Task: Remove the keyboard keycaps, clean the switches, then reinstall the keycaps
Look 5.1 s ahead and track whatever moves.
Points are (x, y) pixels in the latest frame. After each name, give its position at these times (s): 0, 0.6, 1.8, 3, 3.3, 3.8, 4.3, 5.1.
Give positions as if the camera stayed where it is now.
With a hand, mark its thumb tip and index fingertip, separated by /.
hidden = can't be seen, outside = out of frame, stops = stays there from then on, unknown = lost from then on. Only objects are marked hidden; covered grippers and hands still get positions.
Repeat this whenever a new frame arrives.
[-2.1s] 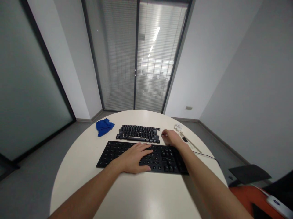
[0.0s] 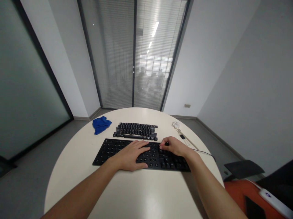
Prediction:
black keycap: hidden hidden (164, 135) (166, 142) (166, 143) (166, 144) (166, 145) hidden
right hand: (160, 147)/(161, 148) (161, 138)/(161, 138) (165, 135)/(164, 135) (168, 144)/(165, 144) (167, 144)/(165, 144) (167, 145)/(166, 145) (167, 145)/(166, 146) (160, 128)/(159, 128)

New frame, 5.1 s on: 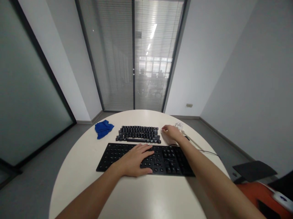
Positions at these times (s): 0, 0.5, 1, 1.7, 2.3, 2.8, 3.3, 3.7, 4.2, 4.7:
black keycap: (155, 128) (155, 127) (160, 129) (171, 136) (171, 142) (167, 146) stops
black keycap: (157, 128) (158, 127) (161, 130) (166, 134) stops
right hand: (163, 131)/(162, 130) (156, 127)/(155, 127) (162, 130)/(161, 130) (171, 134)/(170, 135) (171, 143)/(168, 142) (169, 146)/(164, 146) (168, 145)/(164, 145) (168, 144)/(165, 145) (168, 145)/(165, 146) (168, 147)/(165, 146)

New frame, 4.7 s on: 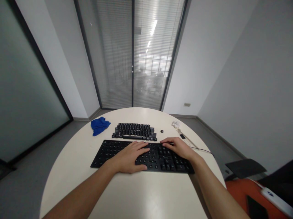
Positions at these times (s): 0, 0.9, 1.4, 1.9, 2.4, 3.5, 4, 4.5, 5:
black keycap: (162, 131) (162, 131) (162, 131) (161, 131) (163, 135) (157, 141) stops
right hand: (163, 144)/(160, 143) (161, 143)/(161, 145) (162, 136)/(161, 133) (162, 136)/(159, 133) (164, 137)/(163, 138) (159, 142)/(156, 140) stops

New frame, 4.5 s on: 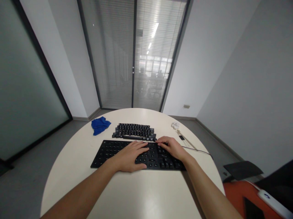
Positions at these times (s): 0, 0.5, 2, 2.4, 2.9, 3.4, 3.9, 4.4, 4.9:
black keycap: (155, 139) (155, 139) (155, 139) (155, 139) (155, 139) (155, 139) (158, 140) (158, 140) (164, 138)
right hand: (158, 144)/(155, 143) (158, 143)/(156, 142) (158, 145)/(158, 145) (158, 145)/(157, 145) (160, 147)/(158, 144) (154, 146)/(153, 145) (157, 141)/(157, 145) (160, 138)/(159, 144) (163, 140)/(164, 142)

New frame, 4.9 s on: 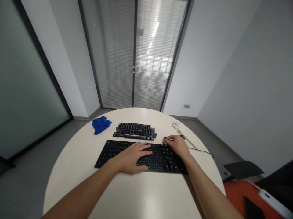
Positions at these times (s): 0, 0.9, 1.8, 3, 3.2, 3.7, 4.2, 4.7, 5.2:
black keycap: (165, 138) (160, 153) (159, 165) (162, 168) stops
black keycap: (152, 139) (152, 139) (152, 139) (152, 139) (152, 139) (152, 138) (155, 138) (158, 152) (158, 162)
left hand: (146, 170)/(153, 153) (146, 169)/(152, 153) (146, 169)/(152, 153) (140, 161)/(144, 146) (140, 160)/(144, 147) (143, 163)/(147, 150) (144, 166)/(148, 150) (145, 161)/(148, 147) (145, 161)/(148, 148)
right hand: (164, 139)/(165, 142) (162, 157)/(158, 154) (161, 168)/(159, 165) (156, 152)/(156, 153) (155, 141)/(152, 141) (154, 140)/(152, 138) (156, 139)/(155, 138) (160, 153)/(157, 152) (160, 166)/(158, 163)

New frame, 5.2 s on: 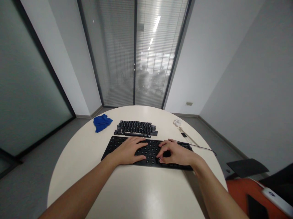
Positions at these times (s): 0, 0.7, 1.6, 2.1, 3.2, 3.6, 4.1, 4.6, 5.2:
black keycap: (149, 136) (149, 136) (149, 136) (149, 136) (153, 134) (153, 151) (152, 160) stops
right hand: (160, 163)/(158, 160) (159, 164)/(157, 162) (158, 164)/(155, 164) (151, 135)/(149, 135) (154, 137)/(152, 135) (154, 153)/(152, 153) (155, 162)/(151, 161) (156, 161)/(151, 162) (154, 163)/(151, 163)

